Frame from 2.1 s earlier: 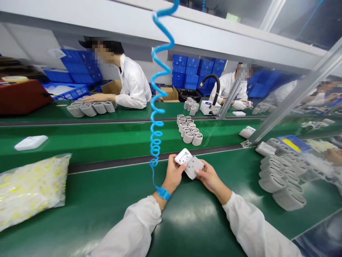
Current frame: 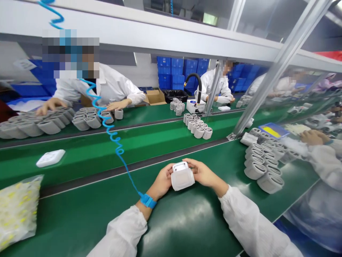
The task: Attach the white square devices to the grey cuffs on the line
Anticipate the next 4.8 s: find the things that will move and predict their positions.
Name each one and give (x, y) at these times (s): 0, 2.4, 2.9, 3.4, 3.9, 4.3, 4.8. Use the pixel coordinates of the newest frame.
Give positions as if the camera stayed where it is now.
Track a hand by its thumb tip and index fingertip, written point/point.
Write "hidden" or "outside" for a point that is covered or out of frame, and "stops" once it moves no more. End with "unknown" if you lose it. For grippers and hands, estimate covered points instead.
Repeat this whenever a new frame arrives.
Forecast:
white square device: (180, 167) (182, 130) stops
grey cuff: (183, 179) (185, 135) stops
white square device: (51, 158) hidden hidden (130, 159) (168, 177) (162, 173) (169, 171)
grey cuff: (270, 183) (271, 181) (274, 177) (291, 177) (234, 174) (184, 175) (183, 175)
right hand: (187, 178)/(182, 161) (260, 178)/(275, 177) (266, 178)/(276, 171) (280, 173)/(286, 172) (238, 173)/(229, 155) (189, 175)/(184, 166) (184, 178)/(182, 170)

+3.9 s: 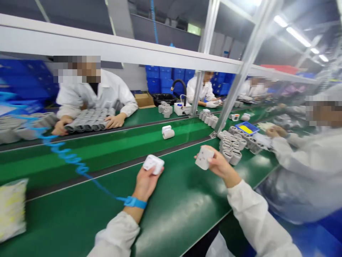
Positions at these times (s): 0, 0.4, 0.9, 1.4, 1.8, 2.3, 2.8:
white square device: (153, 164) (148, 161) (154, 160) (161, 162) (164, 165) (167, 162) (169, 164)
grey cuff: (204, 158) (164, 163) (165, 163) (168, 164) (171, 169) (163, 170) (169, 173)
left hand: (155, 165)/(151, 161) (157, 163)/(155, 159) (164, 167)/(161, 159) (166, 174)/(164, 160) (168, 177)/(168, 162) (163, 173)/(169, 165) (170, 177)/(171, 168)
right hand: (209, 158)/(205, 147) (174, 166)/(170, 159) (170, 169)/(169, 163) (169, 169)/(170, 166) (170, 168)/(173, 169) (174, 170)/(172, 161) (175, 177)/(171, 164)

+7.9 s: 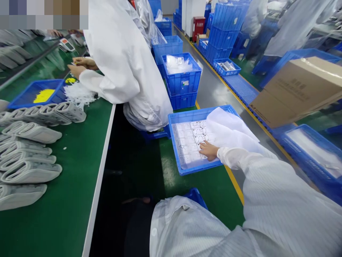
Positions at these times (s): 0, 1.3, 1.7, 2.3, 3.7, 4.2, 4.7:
white square device: hidden hidden (200, 142) outside hidden outside outside
white square device: hidden hidden hidden hidden (199, 134) (171, 137) (6, 256)
right hand: (209, 159)/(200, 154) (200, 145)/(202, 142) (197, 145)/(202, 140) outside (192, 140)/(201, 136) (164, 144)/(174, 128) outside/(2, 245)

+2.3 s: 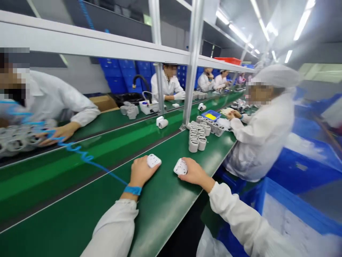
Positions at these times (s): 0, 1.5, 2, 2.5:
white square device: (154, 161) hidden (160, 150) (158, 151)
white square device: (181, 168) hidden (166, 156) (166, 156)
white square device: hidden (293, 235) (269, 199) (180, 164)
right hand: (181, 178)/(181, 160) (277, 229)/(295, 243) (259, 197)/(277, 195) (177, 173)/(181, 159)

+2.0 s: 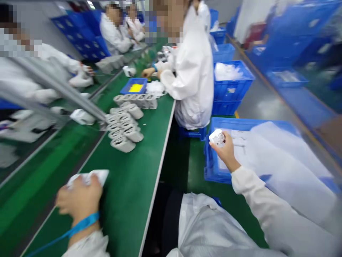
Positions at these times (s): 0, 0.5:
white square device: (79, 180) (72, 186)
white square device: (217, 138) (118, 175)
left hand: (93, 175)/(79, 175) (90, 191)/(84, 186)
right hand: (210, 142)/(221, 131) (119, 189)/(117, 168)

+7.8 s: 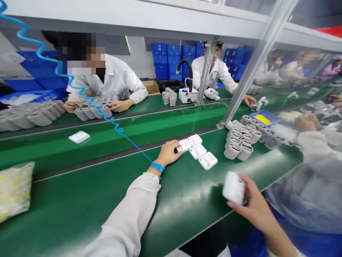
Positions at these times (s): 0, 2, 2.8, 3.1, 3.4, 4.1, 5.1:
white square device: (234, 188) (187, 157) (187, 157) hidden hidden hidden hidden
white square device: (79, 137) (128, 139) (148, 147) (150, 147) (155, 147) (160, 148) (164, 146)
grey cuff: (231, 151) (232, 146) (190, 148) (171, 148) (173, 151) (175, 152) (164, 160)
left hand: (182, 152)/(181, 146) (130, 137)/(125, 135) (155, 147)/(151, 146) (159, 149)/(156, 147) (163, 152)/(163, 146) (168, 160)/(165, 146) (164, 158)/(169, 152)
right hand: (232, 199)/(239, 176) (225, 145)/(238, 146) unknown

